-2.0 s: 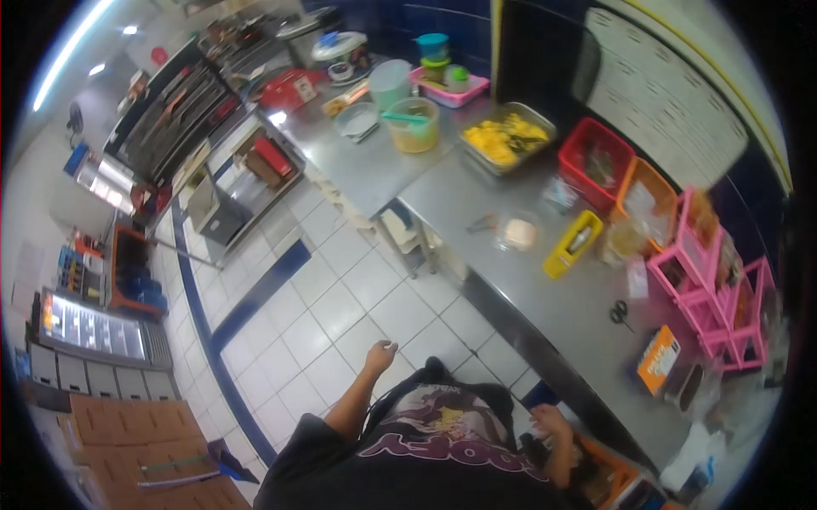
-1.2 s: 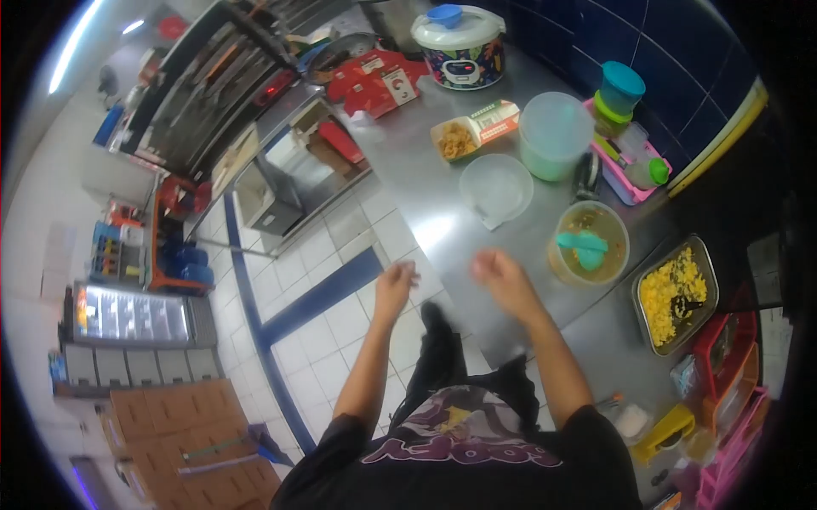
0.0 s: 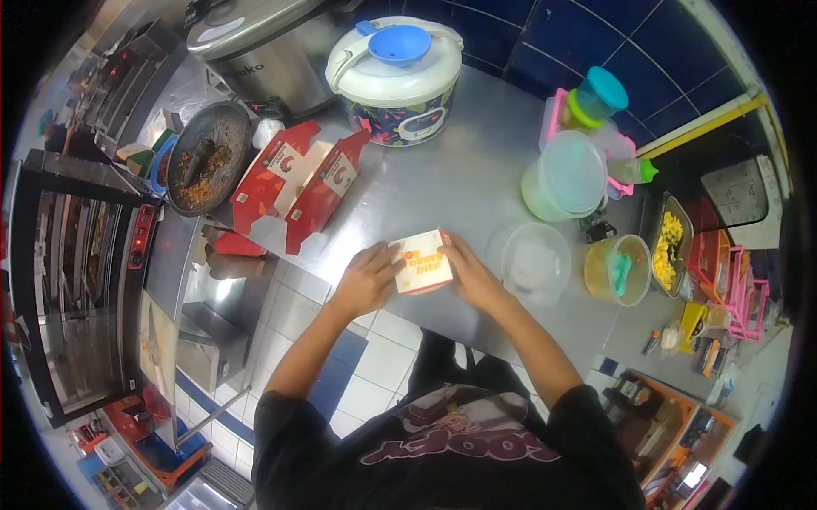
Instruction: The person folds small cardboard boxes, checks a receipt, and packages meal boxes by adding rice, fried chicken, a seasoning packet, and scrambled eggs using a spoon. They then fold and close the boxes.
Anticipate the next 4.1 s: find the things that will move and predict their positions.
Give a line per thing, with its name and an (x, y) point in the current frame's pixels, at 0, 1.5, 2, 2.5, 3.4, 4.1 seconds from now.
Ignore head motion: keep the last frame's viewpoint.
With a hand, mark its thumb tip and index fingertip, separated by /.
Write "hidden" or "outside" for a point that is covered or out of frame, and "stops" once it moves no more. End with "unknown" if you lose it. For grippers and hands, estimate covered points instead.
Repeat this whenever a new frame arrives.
small white printed carton: (421, 261) (667, 391) (678, 414) (694, 372) (706, 376) (702, 379)
left hand: (392, 279)/(402, 255) (677, 412)/(682, 391) (696, 364)/(693, 360) (694, 353)/(692, 353) (709, 385)/(699, 384) (710, 381)/(704, 371)
right hand: (449, 270)/(443, 241) (670, 418)/(676, 405) (686, 420)/(682, 412) (703, 377)/(699, 371) (712, 381)/(708, 370) (707, 379)/(705, 366)

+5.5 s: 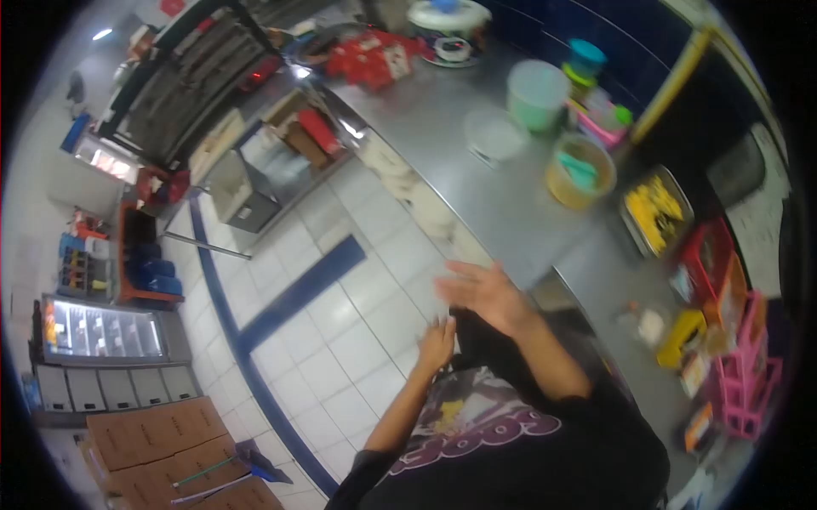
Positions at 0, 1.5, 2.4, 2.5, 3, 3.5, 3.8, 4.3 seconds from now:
red meal box with plain rice and chicken: (360, 54) (359, 57) (447, 158) (472, 175) (574, 224) (578, 231) stops
red meal box with wrapped rice and chicken: (380, 64) (392, 95) (498, 253) (526, 271) (606, 294) (611, 288) stops
white paper receipt: hidden hidden hidden hidden hidden (682, 325) (697, 382) (715, 392)
left hand: (456, 322)/(445, 306) (341, 68)/(348, 60) (472, 188)/(473, 185) (498, 210)/(499, 207) (615, 264)/(616, 257) (683, 323)/(678, 327) (688, 388)/(686, 387) (694, 404)/(693, 401)
right hand: (493, 265)/(450, 261) (398, 105)/(407, 107) (508, 298)/(514, 295) (539, 316)/(543, 312) (631, 327)/(624, 327) (677, 358)/(670, 349) (710, 376)/(703, 366) (737, 383)/(734, 362)

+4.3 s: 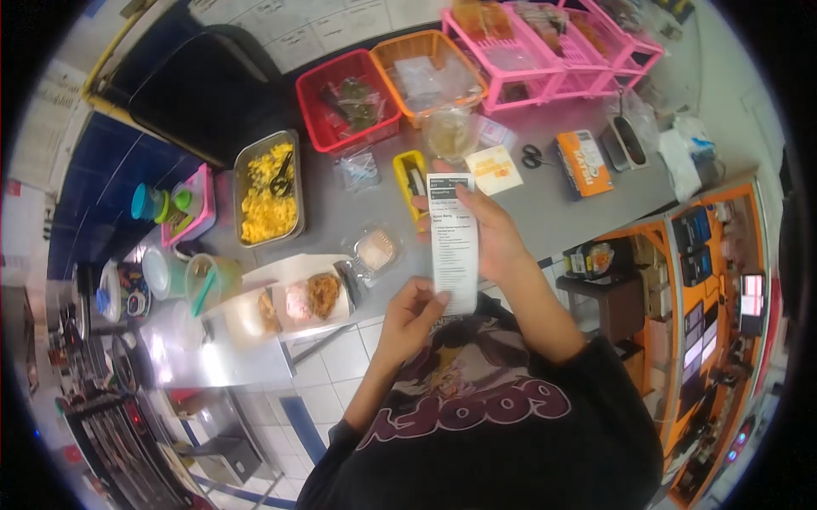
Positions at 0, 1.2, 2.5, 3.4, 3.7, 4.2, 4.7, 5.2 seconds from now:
red meal box with wrapped rice and chicken: (313, 297) (313, 297) (313, 297) (303, 276) (300, 279) (302, 299) stops
white paper receipt: (453, 244) (565, 171) (418, 294) (302, 383) (292, 384) (321, 333) (329, 307) (246, 368)
left hand: (444, 297)/(443, 292) (578, 211)/(551, 175) (457, 298)/(397, 289) (331, 410)/(273, 391) (319, 411)/(261, 393) (331, 373)/(271, 334) (332, 339)/(287, 300) (245, 369)/(230, 366)
right hand: (464, 187)/(434, 169) (583, 124)/(552, 114) (493, 229)/(482, 227) (283, 323)/(279, 322) (271, 329)/(270, 332) (358, 365)/(337, 334) (375, 337)/(360, 311) (305, 366)/(298, 342)

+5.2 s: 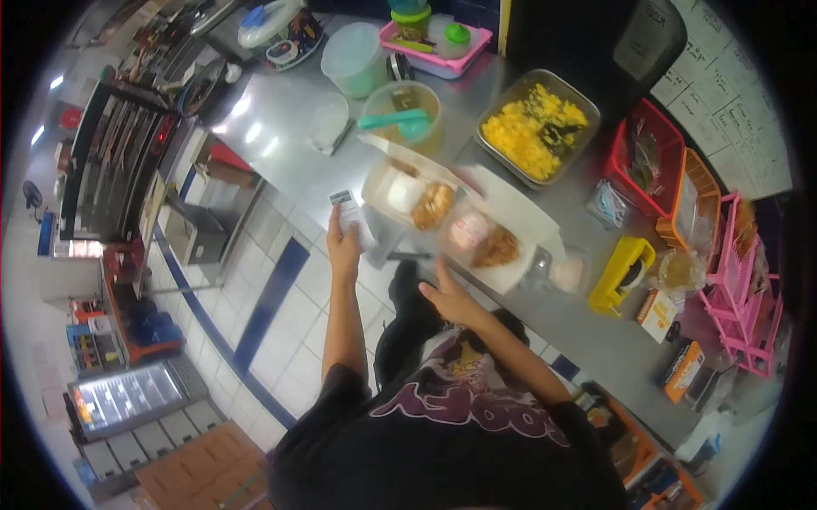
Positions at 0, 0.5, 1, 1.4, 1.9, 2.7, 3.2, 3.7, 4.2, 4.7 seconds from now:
red meal box with plain rice and chicken: (412, 195) (387, 185) (353, 181) (368, 180) (369, 185) (366, 185) (367, 183) (370, 179) stops
clear tub of broth with teal ladle: (402, 121) (402, 121) (402, 121) (402, 121) (402, 121) (402, 121) (413, 120) (470, 83) stops
left hand: (356, 225)/(340, 203) (361, 207)/(340, 172) (329, 155)/(333, 133) (338, 176)/(344, 164) (330, 175)/(342, 170) (343, 202)/(362, 168) (376, 110)/(383, 122) (395, 94)/(395, 101) (394, 86)/(400, 88) (385, 113)/(383, 120)
right hand: (424, 288)/(434, 259) (418, 220)/(429, 212) (382, 185)/(399, 156) (388, 206)/(399, 180) (403, 214)/(406, 190) (384, 218)/(372, 181) (373, 214)/(371, 182) (369, 205)/(370, 178) stops

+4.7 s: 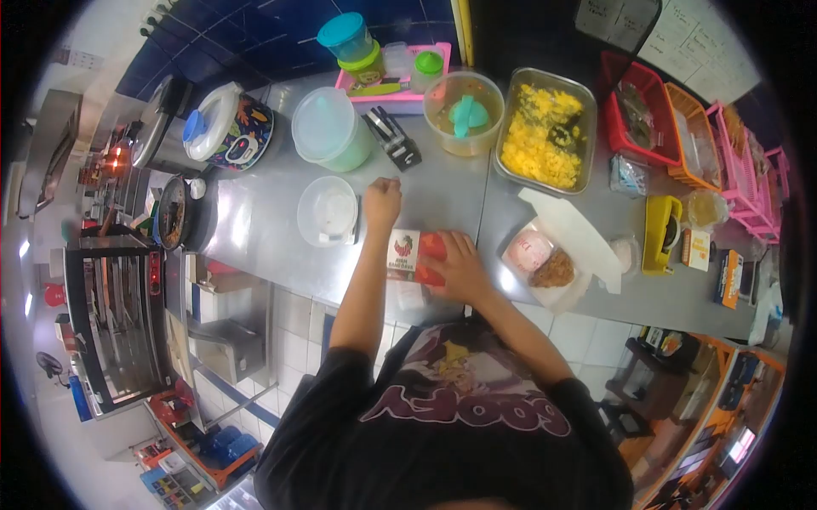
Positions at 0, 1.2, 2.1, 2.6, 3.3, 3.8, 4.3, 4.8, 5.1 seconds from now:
left hand: (397, 182)/(396, 188) (417, 283)/(400, 279) (402, 286)/(397, 267) (400, 285)/(398, 267) (414, 292)/(401, 264) (406, 285)/(388, 267) (390, 276)/(386, 267) (379, 272)/(372, 266) (362, 282)/(356, 275)
right hand: (432, 285)/(425, 258) (433, 281)/(424, 247) (414, 311)/(427, 291) (425, 318)/(436, 305) (430, 283)/(431, 240) (440, 294)/(439, 261) (525, 332)/(527, 335) (576, 298)/(588, 286) (582, 282)/(582, 269)

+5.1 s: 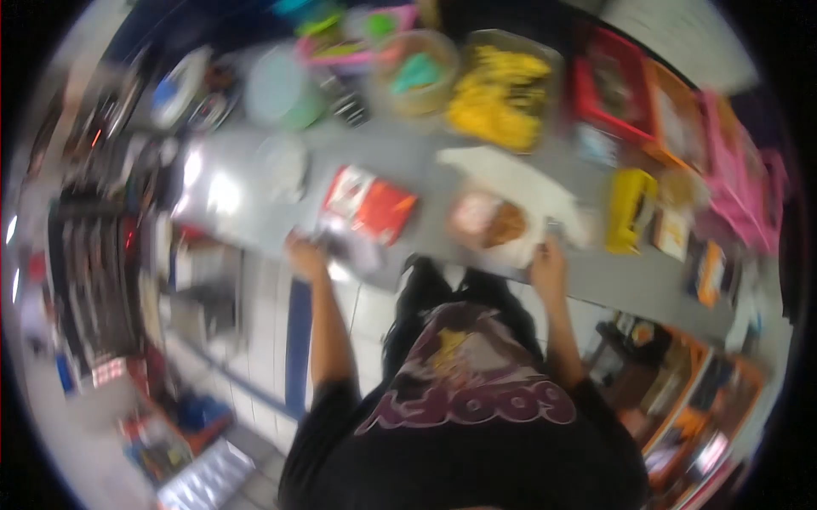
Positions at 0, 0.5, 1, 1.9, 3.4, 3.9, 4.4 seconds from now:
brown seasoning packet: hidden hidden hidden hidden (504, 230) (498, 203) (511, 229)
left hand: (305, 234)/(301, 229) (530, 294)/(526, 289) (519, 301)/(513, 304) (564, 313)/(554, 314) (495, 224)/(495, 227) (477, 192)/(485, 205) (489, 216)/(500, 229)
right hand: (534, 249)/(535, 236) (676, 268)/(669, 266) (710, 186)/(714, 182) (702, 176)/(700, 175) (520, 238)/(515, 244) (555, 125)/(551, 124) (526, 222)/(511, 224)

